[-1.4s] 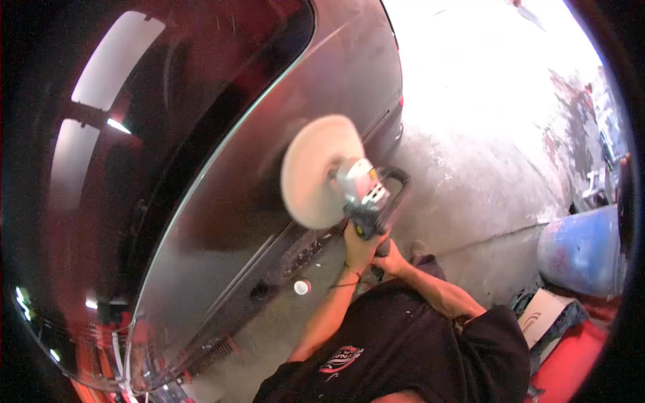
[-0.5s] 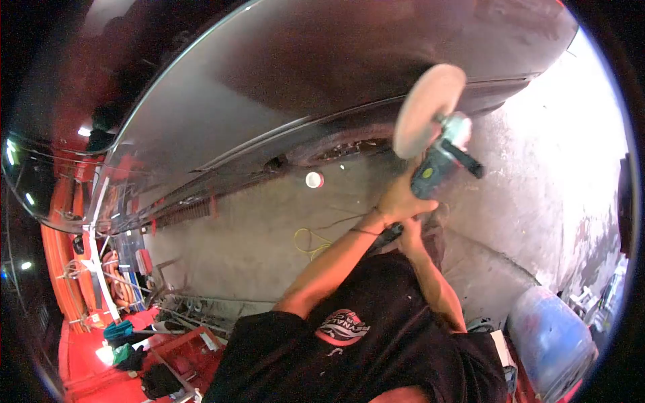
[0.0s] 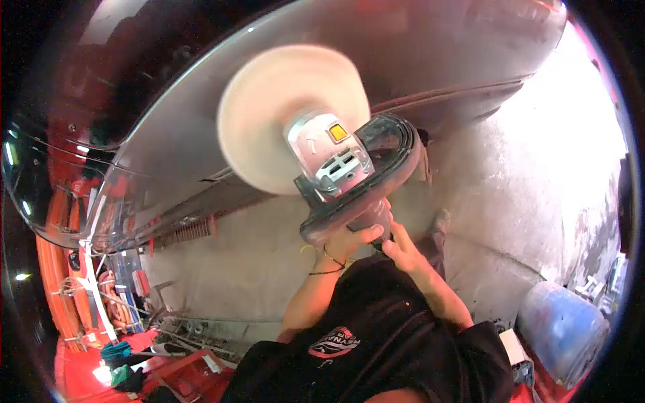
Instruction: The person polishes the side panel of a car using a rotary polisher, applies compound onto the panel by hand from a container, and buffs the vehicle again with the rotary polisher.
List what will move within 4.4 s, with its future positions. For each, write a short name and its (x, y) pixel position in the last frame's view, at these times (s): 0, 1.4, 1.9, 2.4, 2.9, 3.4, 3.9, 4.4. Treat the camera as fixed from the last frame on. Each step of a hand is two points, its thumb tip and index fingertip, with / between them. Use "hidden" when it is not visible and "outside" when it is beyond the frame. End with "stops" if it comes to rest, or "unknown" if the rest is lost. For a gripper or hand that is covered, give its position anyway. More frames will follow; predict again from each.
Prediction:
rotary polisher with foam pad: (328, 156) (385, 111) (533, 104) (442, 142) (308, 192) (362, 174) (479, 125) (374, 164)
left hand: (384, 230)/(383, 199) (425, 194)/(423, 162) (526, 138)/(511, 115) (430, 188)/(416, 153) (322, 234)/(321, 219) (364, 220)/(365, 205) (468, 168)/(458, 142) (369, 214)/(358, 182)
right hand: (381, 245)/(375, 207) (392, 206)/(396, 177) (480, 142)/(469, 131) (384, 201)/(373, 190) (305, 250)/(308, 243) (340, 235)/(344, 228) (428, 175)/(420, 171) (339, 227)/(344, 214)

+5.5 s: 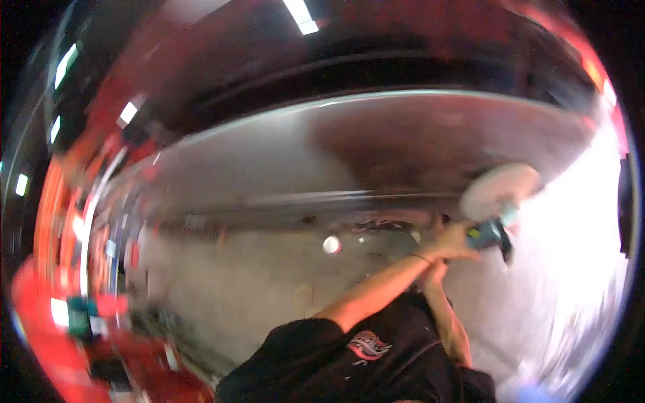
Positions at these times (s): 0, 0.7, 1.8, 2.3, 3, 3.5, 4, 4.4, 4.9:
rotary polisher with foam pad: (498, 217) (415, 164) (471, 193) (309, 178) (453, 175) (498, 205) (519, 196) (459, 213) (321, 233)
left hand: (474, 259)/(477, 226) (459, 233)/(428, 206) (417, 226)/(416, 194) (331, 228)/(334, 208) (454, 232)/(449, 209) (492, 242)/(485, 219) (507, 228)/(498, 204) (435, 248)/(435, 220) (318, 270)/(317, 253)
right hand: (433, 251)/(430, 248) (445, 241)/(446, 228) (394, 225)/(393, 218) (322, 231)/(332, 217) (412, 238)/(420, 227) (448, 245)/(449, 240) (466, 232)/(463, 225) (405, 248)/(398, 240) (296, 287)/(298, 280)

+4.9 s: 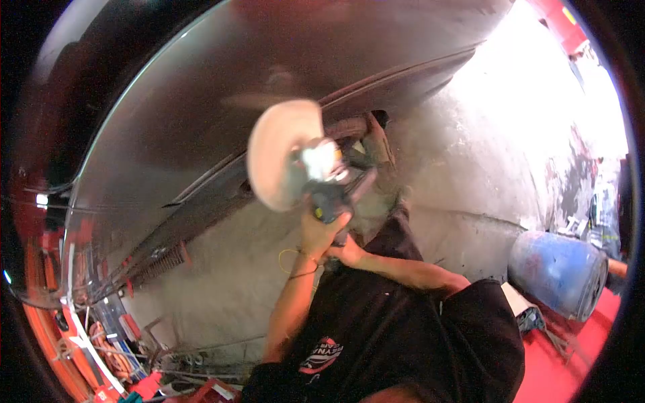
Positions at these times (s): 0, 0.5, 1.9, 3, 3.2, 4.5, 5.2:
rotary polisher with foam pad: (317, 169) (363, 141) (316, 165) (253, 135) (181, 187) (519, 46) (457, 71)
left hand: (348, 214)/(331, 195) (388, 185)/(373, 167) (326, 215)/(309, 187) (290, 212)/(284, 168) (226, 245)/(236, 186) (537, 85)/(522, 69) (480, 121)/(458, 91)
right hand: (322, 251)/(318, 241) (349, 224)/(345, 211) (300, 237)/(301, 220) (294, 212)/(296, 192) (279, 221)/(279, 189) (488, 99)/(485, 92) (410, 141)/(413, 127)

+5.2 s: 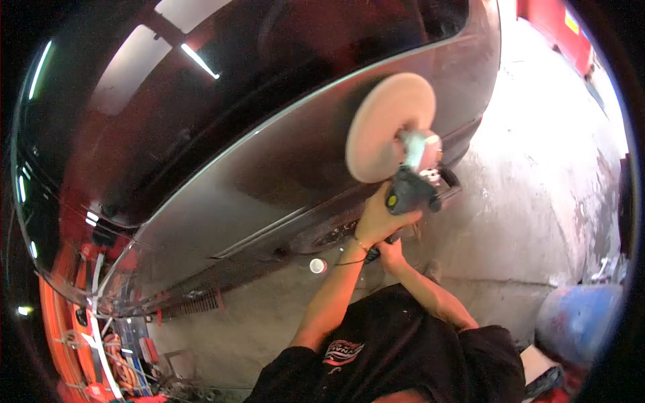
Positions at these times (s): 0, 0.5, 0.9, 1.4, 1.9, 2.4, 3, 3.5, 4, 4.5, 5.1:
rotary polisher with foam pad: (413, 161) (360, 198) (435, 151) (445, 150) (341, 227) (379, 204) (448, 163) (322, 249) (267, 253) (184, 273) (221, 255)
left hand: (419, 216)/(404, 187) (369, 249)/(358, 223) (435, 201)/(424, 184) (448, 193)/(433, 172) (349, 271)/(341, 246) (375, 253)/(369, 221) (445, 205)/(435, 186) (319, 288)/(321, 270) (271, 300)/(269, 278) (202, 299)/(205, 279) (222, 310)/(233, 285)
right hand: (374, 234)/(381, 220) (336, 269)/(341, 255) (389, 225)/(394, 211) (413, 215)/(401, 211) (324, 291)/(323, 283) (344, 272)/(344, 265) (410, 224)/(407, 223) (302, 302)/(305, 299) (264, 305)/(270, 295) (223, 302)/(223, 289) (238, 312)/(243, 300)

